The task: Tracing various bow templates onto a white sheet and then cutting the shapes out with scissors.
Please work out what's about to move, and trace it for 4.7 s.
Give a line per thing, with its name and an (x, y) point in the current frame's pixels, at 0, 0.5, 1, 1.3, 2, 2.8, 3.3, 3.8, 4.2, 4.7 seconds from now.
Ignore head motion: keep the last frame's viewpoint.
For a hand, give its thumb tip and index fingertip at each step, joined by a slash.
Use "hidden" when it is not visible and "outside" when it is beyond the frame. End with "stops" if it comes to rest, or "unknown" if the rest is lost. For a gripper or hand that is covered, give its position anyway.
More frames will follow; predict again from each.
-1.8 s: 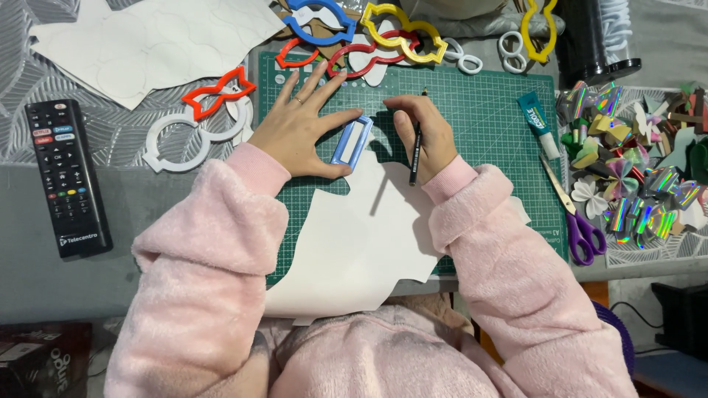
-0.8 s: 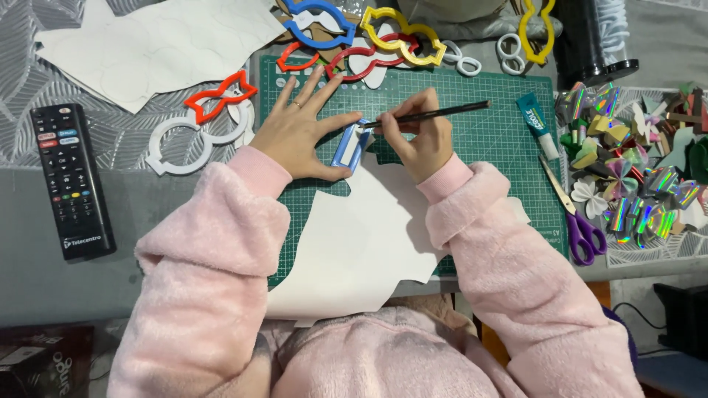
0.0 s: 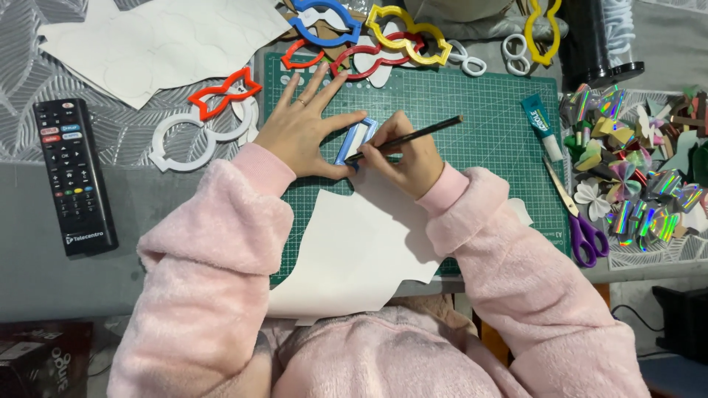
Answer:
black pencil: (405, 138) (392, 110) (425, 111) (461, 99) (467, 98) (466, 100) (467, 99) (468, 99) (463, 105) (432, 120)
right hand: (364, 151)/(381, 141) (367, 127)/(380, 114) (384, 120)/(399, 111) (425, 97)/(437, 90) (433, 91)/(445, 85) (432, 92)/(444, 86) (433, 93)/(445, 86) (433, 92)/(445, 85) (419, 101)/(438, 95) (391, 119)/(410, 117)

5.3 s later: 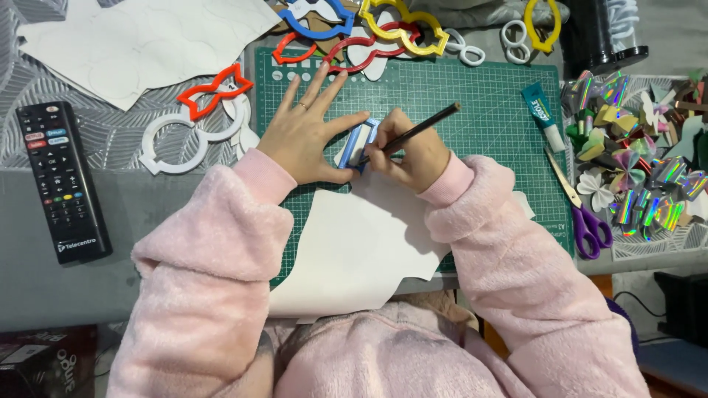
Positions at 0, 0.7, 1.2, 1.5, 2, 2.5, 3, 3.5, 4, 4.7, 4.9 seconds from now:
blue rectangular template: (357, 145) (356, 148) (323, 92) (324, 91) (280, 115) (388, 321) (478, 220) (518, 40) (526, 48) stops
black pencil: (409, 134) (409, 134) (613, 97) outside (636, 373) (462, 366) (539, 265) (545, 40) (509, 15) (536, 21) (536, 21)
large irregular white sheet: (363, 238) (363, 238) (363, 238) (363, 238) (363, 238) (363, 238) (363, 238) (363, 238) (363, 238) (384, 219) (377, 212)
left hand: (349, 176)/(369, 117) (354, 177)/(367, 116) (338, 125)/(313, 59) (339, 124)/(305, 46) (301, 141)/(244, 53) (375, 336)/(378, 286) (378, 342)/(370, 290) (271, 325)/(264, 306) (276, 332)/(269, 308) (357, 148)/(372, 115) (345, 145)/(379, 85)
right hand: (370, 152)/(385, 143) (373, 128)/(388, 122) (549, 59)/(574, 60) (660, 160)/(695, 150) (604, 291)/(614, 280) (413, 329)/(406, 291) (479, 220)/(485, 199) (526, 21)/(529, 17) (525, 15)/(533, 7) (591, 247)/(596, 230) (584, 242)/(596, 221)

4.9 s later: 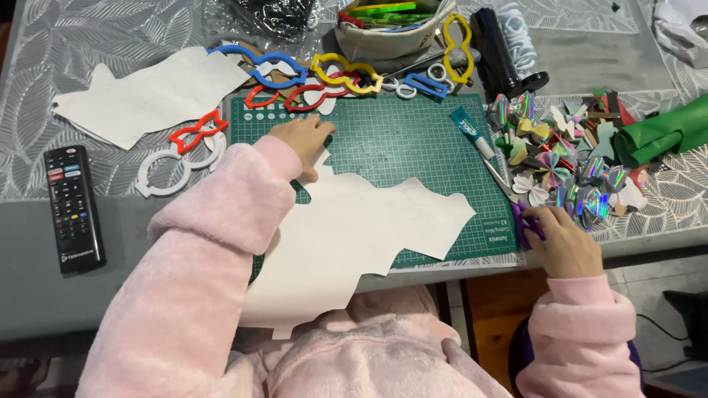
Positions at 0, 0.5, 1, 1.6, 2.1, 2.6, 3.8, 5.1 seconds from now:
large irregular white sheet: (345, 232) (336, 229) (391, 229) (348, 228) (377, 231) (380, 234) (382, 236) (388, 243)
purple-handled scissors: (518, 208) (537, 237) (550, 129) (298, 127) (419, 382) (377, 379) (370, 358) (372, 351)
left hand: (310, 177)/(330, 129) (301, 174)/(306, 160) (296, 239)/(296, 229) (331, 312)/(333, 315) (333, 320)/(342, 308) (347, 320)/(353, 313) (349, 319)/(354, 313) (353, 325)/(353, 334)
right hand: (526, 232)/(529, 212) (520, 250)/(530, 230) (496, 153)/(524, 140) (310, 136)/(311, 109) outside/(428, 395) outside (359, 390)/(372, 379) (362, 390)/(372, 370)

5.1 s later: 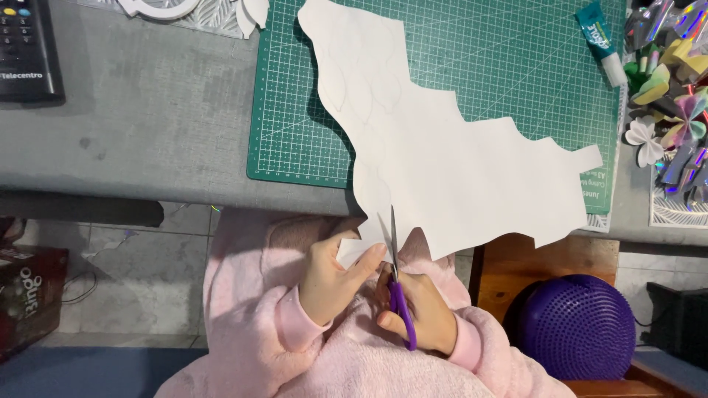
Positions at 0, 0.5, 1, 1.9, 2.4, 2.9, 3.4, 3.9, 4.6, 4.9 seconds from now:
large irregular white sheet: (437, 164) (437, 163) (434, 163) (413, 157) (402, 154) (402, 152) (400, 150) (402, 149) stops
purple-handled scissors: (396, 283) (396, 284) (397, 284) (431, 255) (424, 241) (425, 239) (424, 239) (418, 238) (422, 237) (415, 237)
left hand: (379, 250)/(374, 259) (378, 251)/(373, 260) (377, 265)/(379, 265) (365, 262)/(374, 268) (360, 256)/(368, 261) (360, 255)/(368, 261) (359, 255)/(369, 259) (362, 256)/(371, 260) (350, 253)/(365, 259) (351, 253)/(365, 261)
right hand: (379, 323)/(384, 299) (378, 320)/(389, 305) (378, 319)/(386, 300) (451, 291)/(486, 281) (447, 276)/(471, 256) (449, 280)/(463, 260) (451, 279)/(473, 255) (446, 278)/(460, 257) (450, 282)/(467, 252) (444, 282)/(456, 256)

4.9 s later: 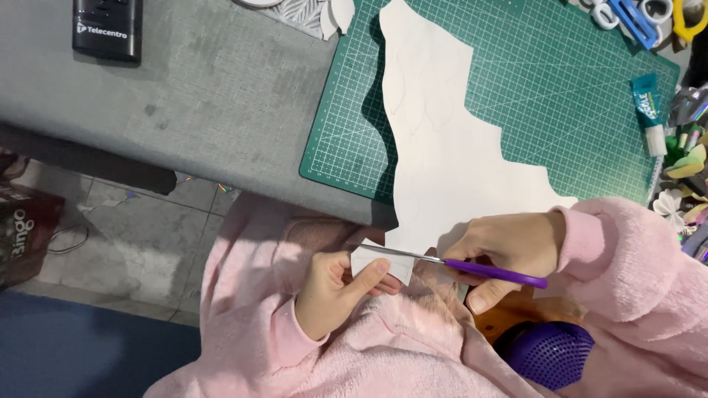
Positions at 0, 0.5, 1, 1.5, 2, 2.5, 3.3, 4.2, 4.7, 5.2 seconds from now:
large irregular white sheet: (458, 172) (459, 173) (460, 172) (462, 173) (463, 171) (465, 173) (465, 182) (465, 182) (450, 230) (442, 200)
purple-handled scissors: (450, 263) (450, 261) (452, 262) (443, 261) (444, 262) (433, 262) (475, 252) (541, 307) (616, 296) (616, 259)
small white cut-out piece: hidden hidden hidden hidden hidden (398, 267) (379, 257) (218, 24) stops
left hand: (382, 264)/(391, 275) (383, 267)/(391, 276) (374, 263)/(379, 270) (379, 265)/(388, 269) (378, 265)/(387, 268) (377, 263)/(387, 265) (357, 254)/(364, 248) (361, 201)/(351, 210) (430, 335)/(429, 337) (464, 307)/(462, 305)
right hand: (476, 315)/(485, 290) (479, 313)/(495, 281) (477, 312)/(494, 282) (464, 313)/(464, 293) (464, 317)/(480, 286) (458, 316)/(464, 294) (509, 311)/(515, 285) (508, 317)/(496, 299) (561, 287)/(563, 277) (568, 270)/(581, 261)

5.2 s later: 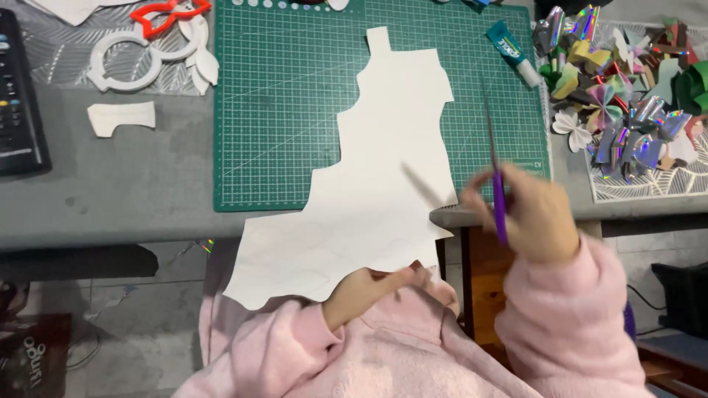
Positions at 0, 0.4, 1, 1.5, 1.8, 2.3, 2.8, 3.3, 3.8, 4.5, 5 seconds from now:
large irregular white sheet: (371, 188) (378, 176) (380, 176) (378, 182) (377, 183) (379, 186) (380, 189) (387, 193) (394, 198) (402, 202) (406, 206)
purple-handled scissors: (498, 177) (468, 337) (428, 286) (430, 285) (429, 288) (430, 290) (433, 291) (440, 300) (447, 293) (437, 294) (435, 297)
left hand: (407, 272)/(411, 272) (411, 254)/(411, 250) (416, 250)/(417, 258) (417, 252)/(418, 269) (417, 253)/(418, 271) (418, 255)/(422, 264) (418, 261)/(422, 271) (418, 264)/(418, 271) (414, 270)/(415, 277) (407, 280)/(409, 281) (408, 285)/(409, 288)
right hand: (465, 203)/(476, 191) (472, 373)/(470, 359) (417, 309)/(421, 305) (420, 305)/(421, 303) (415, 309)/(421, 307) (418, 309)/(423, 309) (419, 311)/(426, 311) (436, 327)/(442, 322) (454, 323)/(460, 312) (448, 322)/(449, 315) (452, 323)/(448, 319)

